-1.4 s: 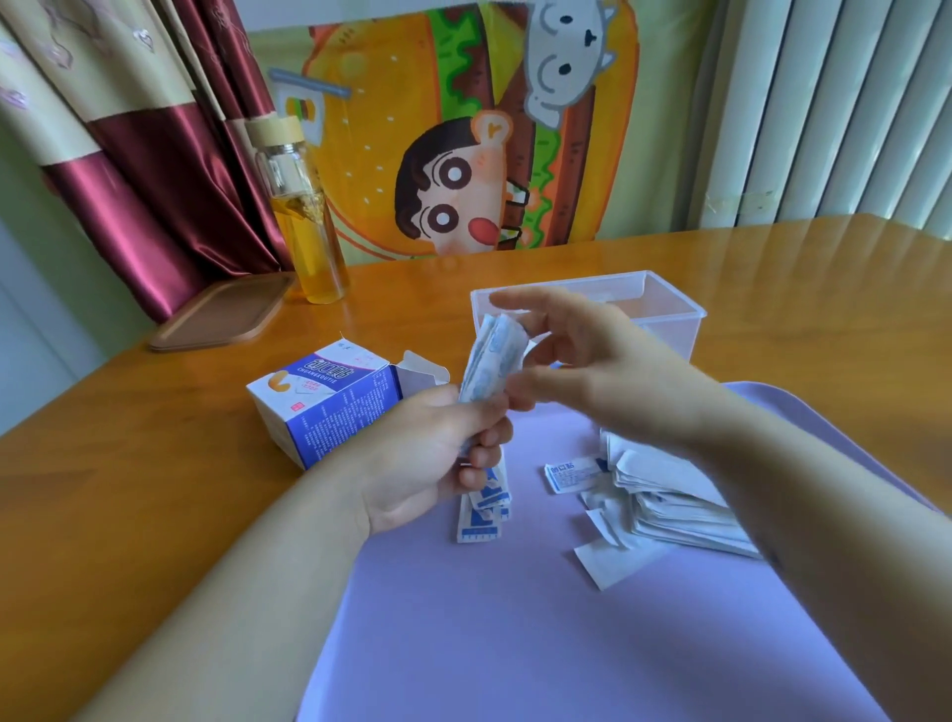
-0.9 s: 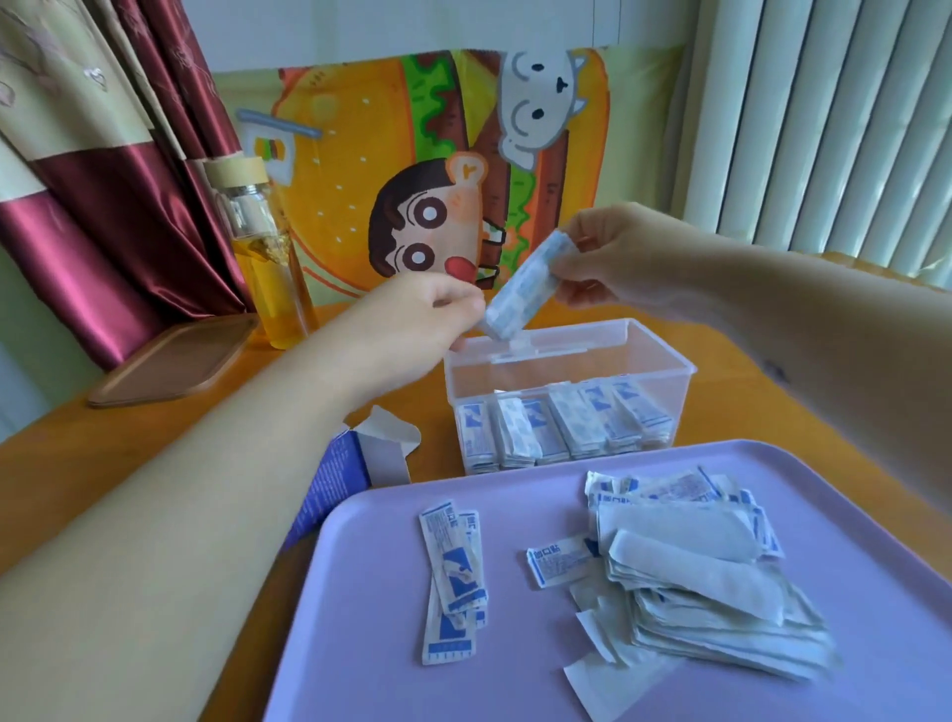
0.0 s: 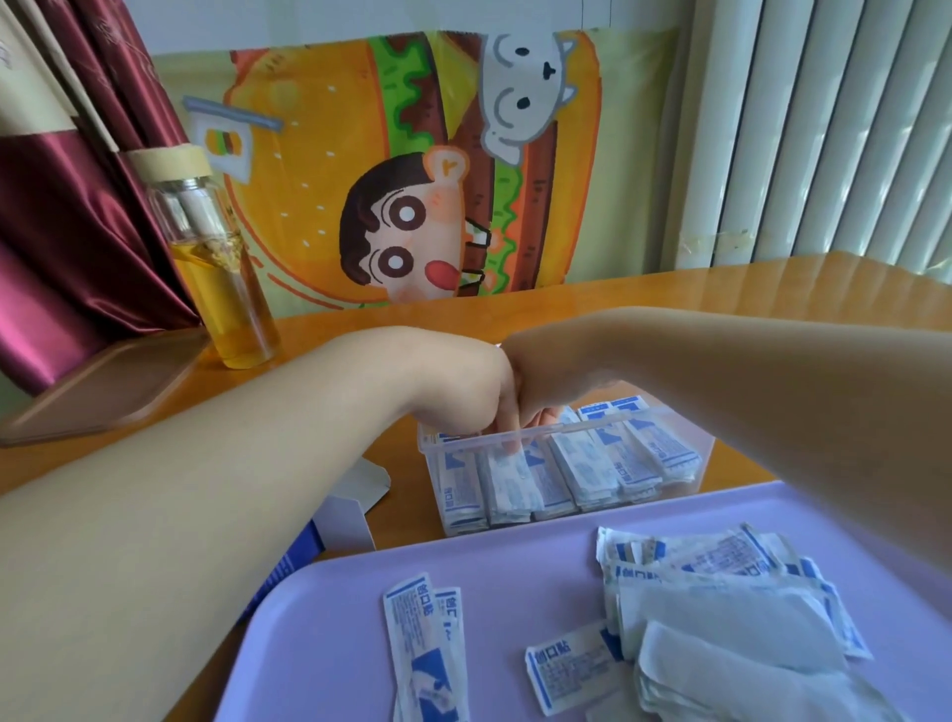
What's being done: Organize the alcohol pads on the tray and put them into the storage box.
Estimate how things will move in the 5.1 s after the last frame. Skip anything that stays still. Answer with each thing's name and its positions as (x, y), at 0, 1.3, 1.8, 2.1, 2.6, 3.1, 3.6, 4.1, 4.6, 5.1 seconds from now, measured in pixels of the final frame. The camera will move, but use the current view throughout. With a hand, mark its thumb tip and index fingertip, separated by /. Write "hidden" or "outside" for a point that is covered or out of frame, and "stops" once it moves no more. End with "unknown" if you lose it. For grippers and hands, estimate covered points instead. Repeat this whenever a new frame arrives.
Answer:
stack of pale patterned pad packets: (512, 476) (504, 482) (494, 506) stops
stack of blue-printed pad packets: (428, 655) (428, 655) (428, 655) (442, 635) (456, 607) (443, 558) (474, 572) (462, 565) stops
left hand: (480, 398)/(529, 441) (495, 447)/(509, 442) (389, 419)/(426, 466) (477, 703)/outside outside/(401, 660) (446, 632)/(424, 592) (444, 603)/(460, 568) (436, 599)/(453, 554) (441, 611)/(456, 554) (434, 614)/(450, 549)
right hand: (506, 432)/(492, 424) (505, 438)/(476, 453) (501, 427)/(506, 448) (480, 569)/(363, 587) (477, 693)/(451, 616) (457, 639)/(469, 600) (528, 659)/(510, 625) (577, 715)/(541, 664) (571, 701)/(535, 669) (577, 698)/(555, 683)

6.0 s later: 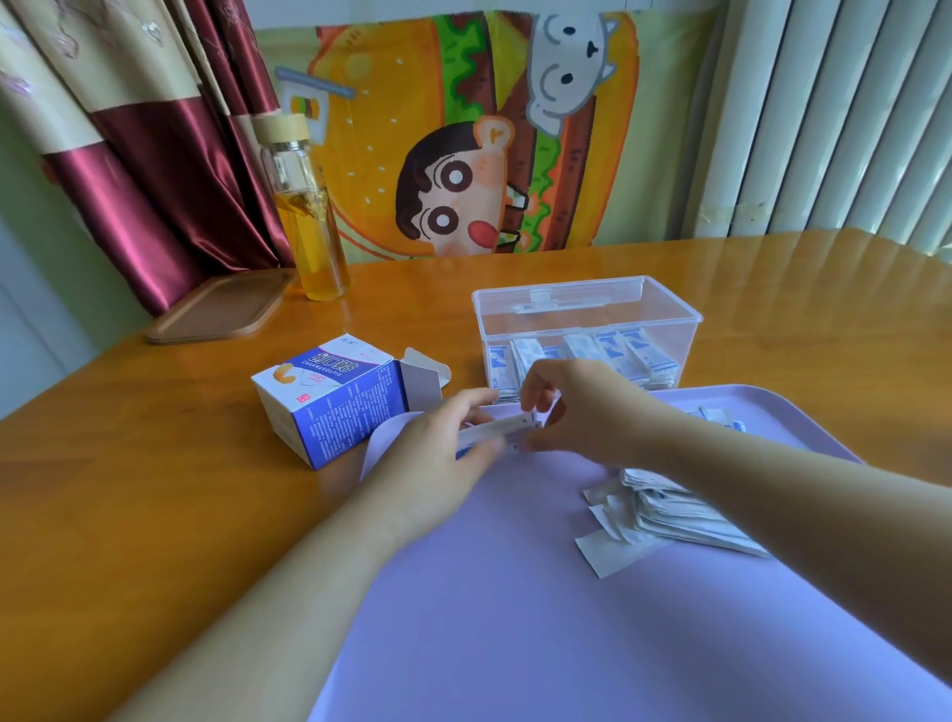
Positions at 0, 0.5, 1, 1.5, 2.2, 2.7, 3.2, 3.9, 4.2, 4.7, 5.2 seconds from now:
stack of blue-printed pad packets: (492, 432) (504, 443) (502, 444) (502, 444) (489, 459) (506, 446) (495, 426) (504, 435) (510, 447) (512, 426) (523, 429)
small bunch of blue-printed pad packets: hidden (662, 432) (656, 452) (659, 457) (524, 454) (540, 449) (515, 410) (519, 440) (521, 456) hidden hidden
left hand: (498, 429)/(501, 392) (486, 429)/(510, 401) (484, 434)/(509, 401) (485, 435)/(508, 401) (530, 452)/(539, 465) (507, 452)/(507, 439) (492, 421)/(497, 422) (522, 439)/(539, 424) (520, 428)/(551, 440) (519, 424)/(539, 423) (539, 430)/(557, 419)
right hand: (516, 437)/(521, 407) (640, 436)/(629, 413) (641, 476)/(624, 425) (622, 477)/(641, 439) (523, 475)/(514, 451) (566, 436)/(570, 438) (537, 407)/(559, 399) (540, 416)/(543, 397) (534, 426)/(535, 405) (545, 378)/(547, 396) (556, 377)/(552, 388)

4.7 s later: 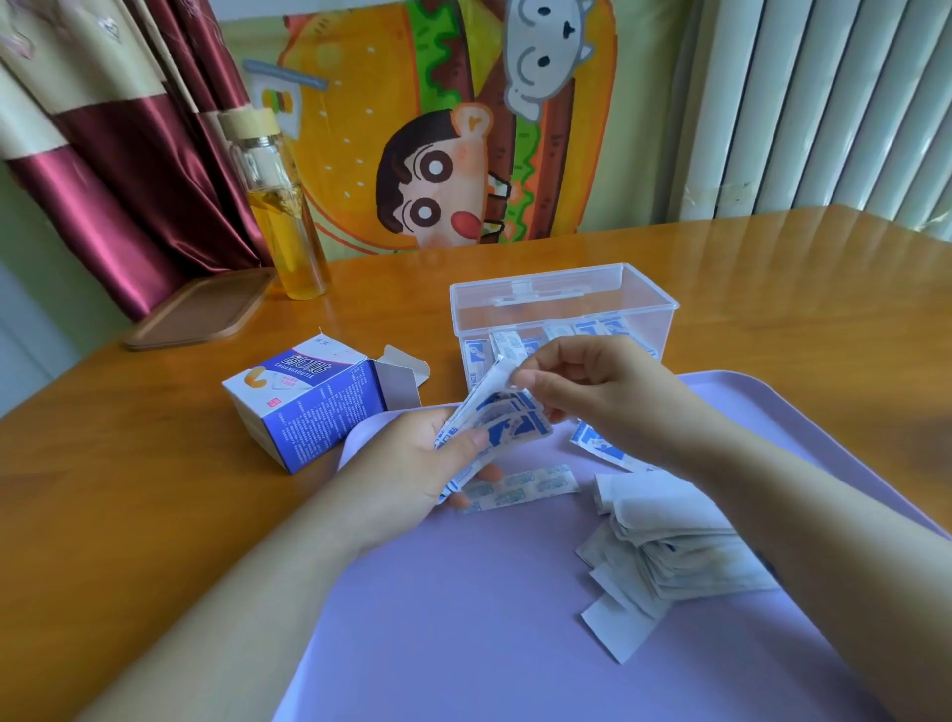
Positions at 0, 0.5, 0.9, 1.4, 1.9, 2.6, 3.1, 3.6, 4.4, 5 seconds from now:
stack of blue-printed pad packets: (482, 424) (492, 428) (460, 405) (445, 394) (458, 397) (411, 392) (492, 408) (453, 411) (472, 418) (466, 417)
pale patterned pad packet: hidden hidden (573, 315) (466, 399) (481, 425) (504, 464) (505, 476) stops
left hand: (489, 422)/(511, 420) (506, 428)/(526, 415) (467, 398)/(488, 393) (471, 389)/(493, 376) (497, 412)/(503, 390) (431, 372)/(446, 351) (506, 434)/(499, 452) (459, 419)/(452, 419) (445, 422)/(462, 367) (441, 410)/(462, 375)
right hand: (513, 375)/(516, 393) (524, 373)/(519, 385) (583, 311)/(572, 308) (464, 400)/(466, 408) (496, 387)/(518, 388) (526, 446)/(538, 438) (489, 425)/(491, 402) (462, 403)/(463, 395) (482, 427)/(471, 398) (489, 409)/(461, 380)

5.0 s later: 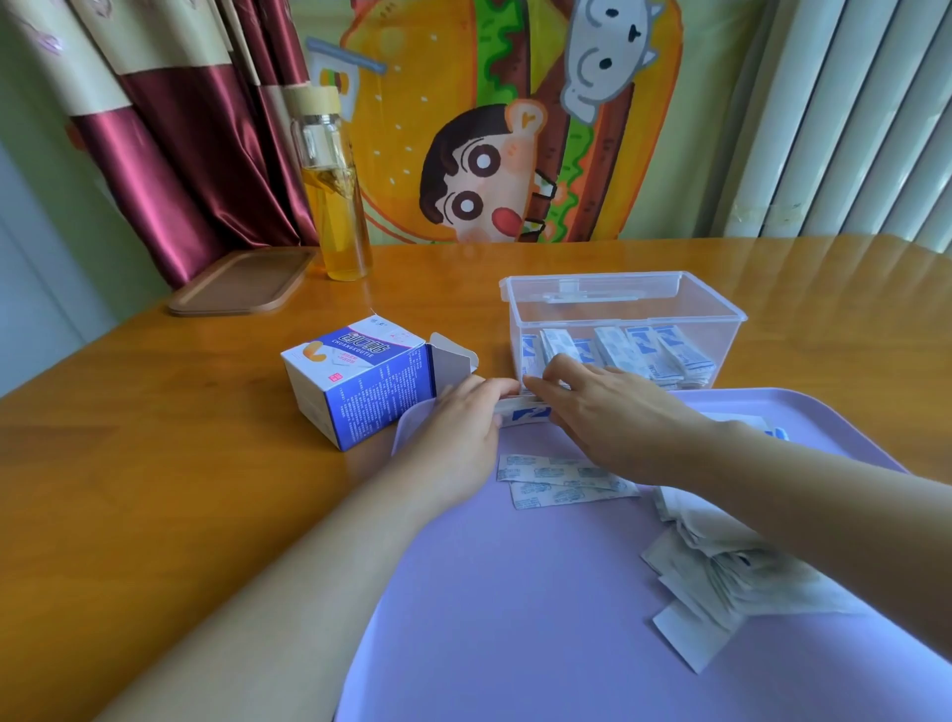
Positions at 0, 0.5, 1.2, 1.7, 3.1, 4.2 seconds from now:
stack of blue-printed pad packets: (521, 409) (522, 412) (570, 241) (626, 267) (591, 369) (597, 348)
left hand: (498, 400)/(519, 368) (489, 399)/(519, 366) (552, 259)/(557, 245) (543, 276)/(574, 305) (563, 346)/(561, 352) (592, 272)/(623, 286)
right hand: (546, 403)/(517, 372) (545, 402)/(519, 391) (559, 247)/(558, 244) (637, 253)/(633, 257) (594, 327)/(597, 324) (622, 283)/(627, 281)

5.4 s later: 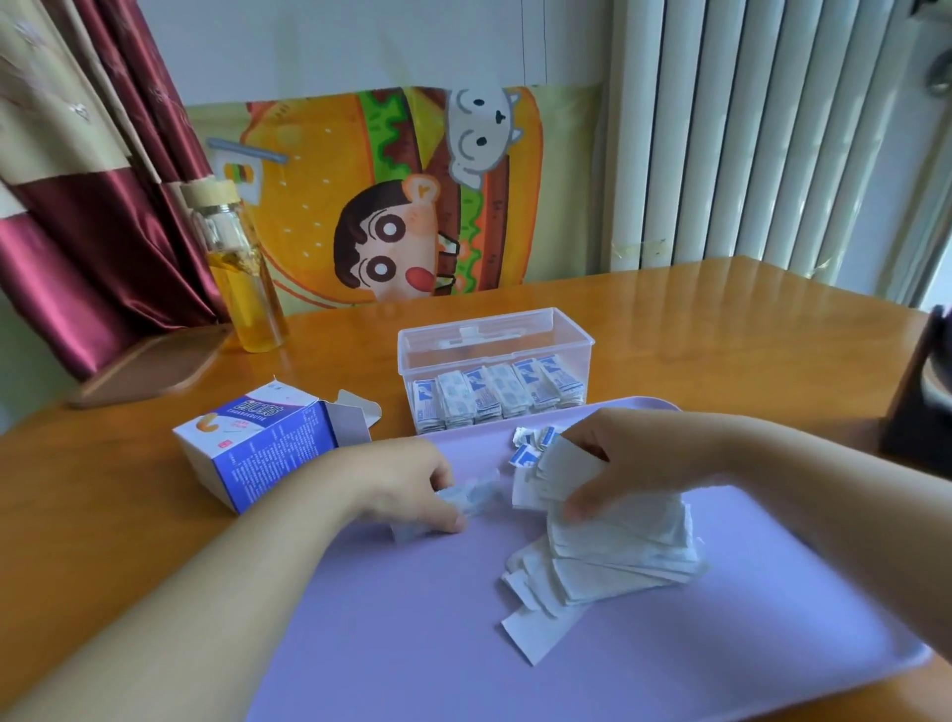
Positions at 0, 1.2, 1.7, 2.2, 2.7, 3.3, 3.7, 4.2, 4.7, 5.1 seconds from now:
pale patterned pad packet: (449, 509) (362, 395) (376, 408) (370, 409) (397, 419) hidden hidden hidden hidden hidden
pale patterned pad packet: (454, 496) (369, 390) (382, 405) (375, 407) (409, 415) hidden hidden hidden hidden hidden
small bunch of white-backed patterned packets: (573, 470) (450, 433) (461, 438) (454, 437) (452, 428) (426, 435) (399, 445) (402, 429) (419, 255) (503, 319)
left hand: (466, 519)/(434, 512) (406, 404)/(412, 414) (430, 411)/(434, 417) (417, 421)/(413, 429) (439, 410)/(461, 417) (413, 381)/(470, 410) (433, 409)/(451, 420) (457, 424)/(462, 432) (473, 290)/(478, 294) (455, 334)/(475, 349)
right hand: (554, 516)/(571, 496) (442, 400)/(426, 433) (415, 438)/(432, 456) (425, 444)/(447, 457) (416, 438)/(421, 446) (429, 397)/(421, 412) (396, 483)/(403, 351) (387, 474)/(360, 340) (427, 261)/(417, 244) (514, 309)/(503, 308)

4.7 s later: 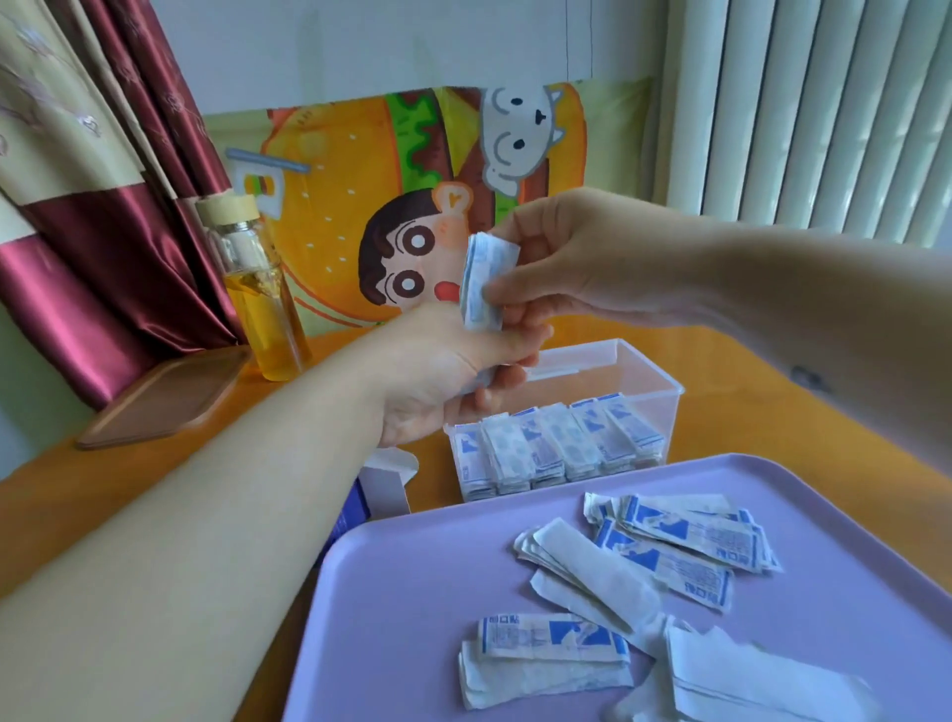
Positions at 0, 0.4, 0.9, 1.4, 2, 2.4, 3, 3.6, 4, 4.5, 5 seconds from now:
small bunch of white-backed patterned packets: (485, 298) (569, 358) (572, 427) stops
stack of white pad packets: (541, 676) (541, 676) (541, 676) (541, 676) (541, 676) (509, 687) (427, 487) (415, 510) (368, 464) (378, 477) (444, 535)
blue-printed pad packet: (552, 637) (552, 637) (552, 637) (552, 637) (552, 637) (538, 649) (486, 469) (492, 488) (490, 649) stops
blue-printed pad packet: hidden hidden hidden hidden hidden hidden hidden hidden (403, 477) (491, 536) (501, 626)
left hand: (548, 336)/(552, 340) (508, 375)/(532, 393) (517, 399)/(539, 424) (516, 389)/(551, 410) (570, 663)/(555, 603) (541, 692)/(517, 644) (449, 461)/(480, 444) (434, 474)/(457, 464) (407, 458)/(425, 456) (427, 477)/(443, 453) (464, 517)/(501, 506)
right hand: (487, 300)/(476, 279) (576, 344)/(564, 344) (571, 401)/(547, 393) (575, 369)/(555, 365) (595, 631)/(572, 614) (545, 668)/(547, 637) (472, 487)/(464, 533) (487, 495)/(479, 545) (470, 527)/(469, 492) (487, 512)/(486, 475) (460, 503)/(468, 511)

